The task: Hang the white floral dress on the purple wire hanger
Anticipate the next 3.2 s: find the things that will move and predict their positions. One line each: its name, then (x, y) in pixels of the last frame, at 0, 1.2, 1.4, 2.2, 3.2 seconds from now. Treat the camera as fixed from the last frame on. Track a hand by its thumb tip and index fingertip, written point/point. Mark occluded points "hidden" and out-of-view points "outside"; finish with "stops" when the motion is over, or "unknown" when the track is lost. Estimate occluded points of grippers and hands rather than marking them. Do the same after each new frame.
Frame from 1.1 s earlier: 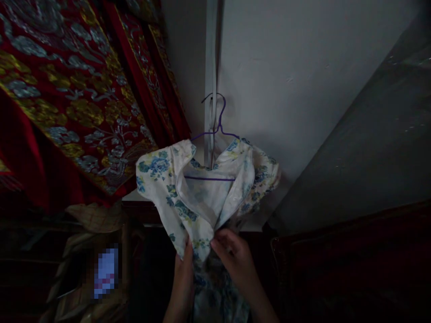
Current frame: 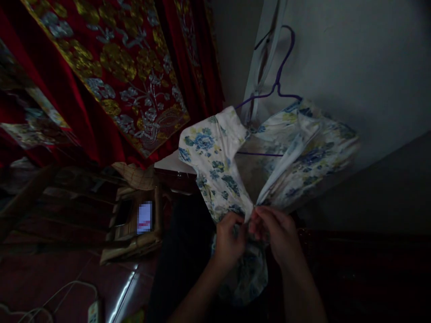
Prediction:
white floral dress: (248, 197) (261, 189) (237, 197) (245, 244) (239, 215)
left hand: (244, 227)/(248, 232) (215, 106)/(217, 111) (164, 140)/(168, 138) (250, 239)/(252, 235) (203, 207)/(201, 212)
right hand: (256, 206)/(254, 219) (262, 170)/(262, 184) (249, 203)/(249, 217) (273, 216)/(235, 209) (259, 146)/(259, 155)

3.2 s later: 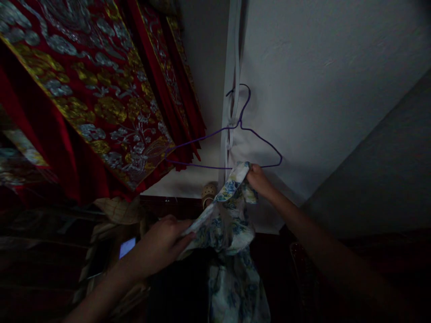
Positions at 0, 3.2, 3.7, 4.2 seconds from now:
white floral dress: (229, 238) (268, 195) (233, 281) (233, 227)
purple wire hanger: (232, 140) (292, 81) (191, 190) (167, 143)
left hand: (193, 234)/(191, 240) (206, 149)/(209, 132) (213, 210)/(221, 187) (173, 139)/(166, 136)
right hand: (239, 167)/(241, 175) (405, 158)/(380, 161) (298, 214)/(290, 191) (277, 140)/(271, 158)

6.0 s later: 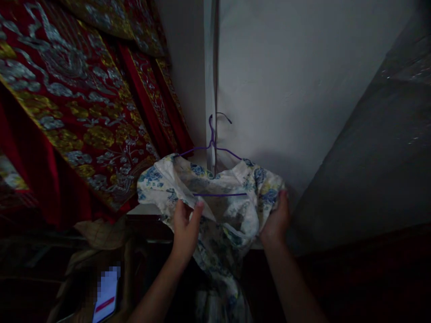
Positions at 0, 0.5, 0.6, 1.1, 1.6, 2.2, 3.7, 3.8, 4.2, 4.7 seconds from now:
white floral dress: (217, 229) (205, 225) (208, 228) (226, 232) (216, 236) (220, 236) (216, 268) (229, 293) (229, 278) (215, 255)
left hand: (200, 202)/(197, 200) (200, 227)/(200, 221) (204, 235)/(204, 227) (208, 272)/(212, 249) (209, 264)/(214, 275) (224, 268)/(225, 284) (197, 244)/(201, 257) (231, 264)/(237, 256) (210, 227)/(228, 226) (167, 245)/(165, 245)

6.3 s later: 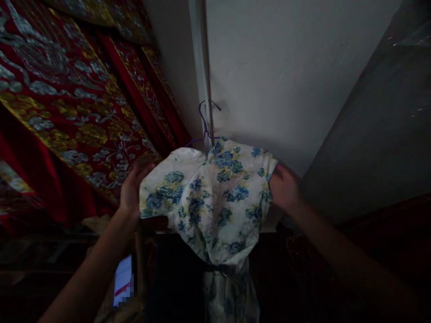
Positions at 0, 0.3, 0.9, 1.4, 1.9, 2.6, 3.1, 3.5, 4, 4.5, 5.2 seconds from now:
white floral dress: (217, 220) (230, 203) (180, 274) (212, 204) (207, 207) (212, 208) (213, 231) (211, 221) (205, 225) (209, 224) (221, 215)
purple wire hanger: (206, 137) (200, 131) (171, 191) (228, 119) (227, 129) (234, 132) (214, 150) stops
left hand: (145, 162)/(162, 167) (171, 158)/(172, 157) (204, 163)/(208, 167) (168, 196)/(197, 194) (189, 215)/(192, 212) (197, 222)/(197, 219) (197, 241)/(196, 233) (213, 253)/(207, 241) (209, 260)/(204, 252) (210, 255)/(202, 241) (227, 246)/(232, 243)

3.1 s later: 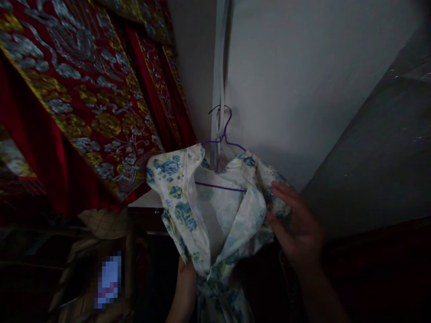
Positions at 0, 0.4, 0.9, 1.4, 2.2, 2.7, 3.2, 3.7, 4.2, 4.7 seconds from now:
white floral dress: (214, 235) (212, 225) (206, 228) (210, 228) (226, 220) (226, 222) (233, 228) (223, 279) (229, 252) (222, 258)
left hand: (196, 244)/(194, 235) (212, 257)/(205, 244) (208, 265)/(201, 256) (209, 259)/(201, 244) (227, 251)/(232, 249) (184, 155)/(187, 156) (185, 209)/(187, 207) (219, 239)/(225, 217) (204, 227)/(208, 226) (175, 229)/(180, 236)
right hand: (266, 214)/(268, 197) (216, 245)/(213, 262) (220, 251)/(218, 264) (221, 254)/(225, 266) (242, 170)/(241, 183) (226, 197)/(230, 210) (221, 248)/(225, 268) (237, 235)/(215, 234) (240, 181)/(236, 161) (242, 197)/(237, 194)

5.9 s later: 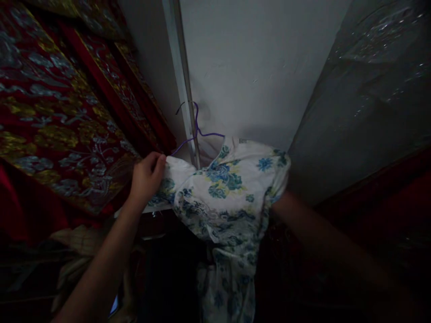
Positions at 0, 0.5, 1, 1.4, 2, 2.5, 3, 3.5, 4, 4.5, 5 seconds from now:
white floral dress: (226, 211) (215, 213) (215, 239) (197, 268) (195, 202) (207, 218) (197, 214) (199, 216) (203, 221) (206, 210) (208, 217)
purple wire hanger: (200, 137) (200, 137) (190, 176) (170, 222) (183, 123) (183, 146) stops
left hand: (161, 155)/(162, 160) (146, 161)/(149, 162) (199, 179)/(204, 169) (162, 237)/(173, 236) (161, 205)/(154, 196) (184, 194)/(188, 198) (198, 211)/(202, 216) (195, 218)/(201, 218) (193, 222)/(189, 218) (213, 234)/(217, 238) (212, 226)/(214, 222)

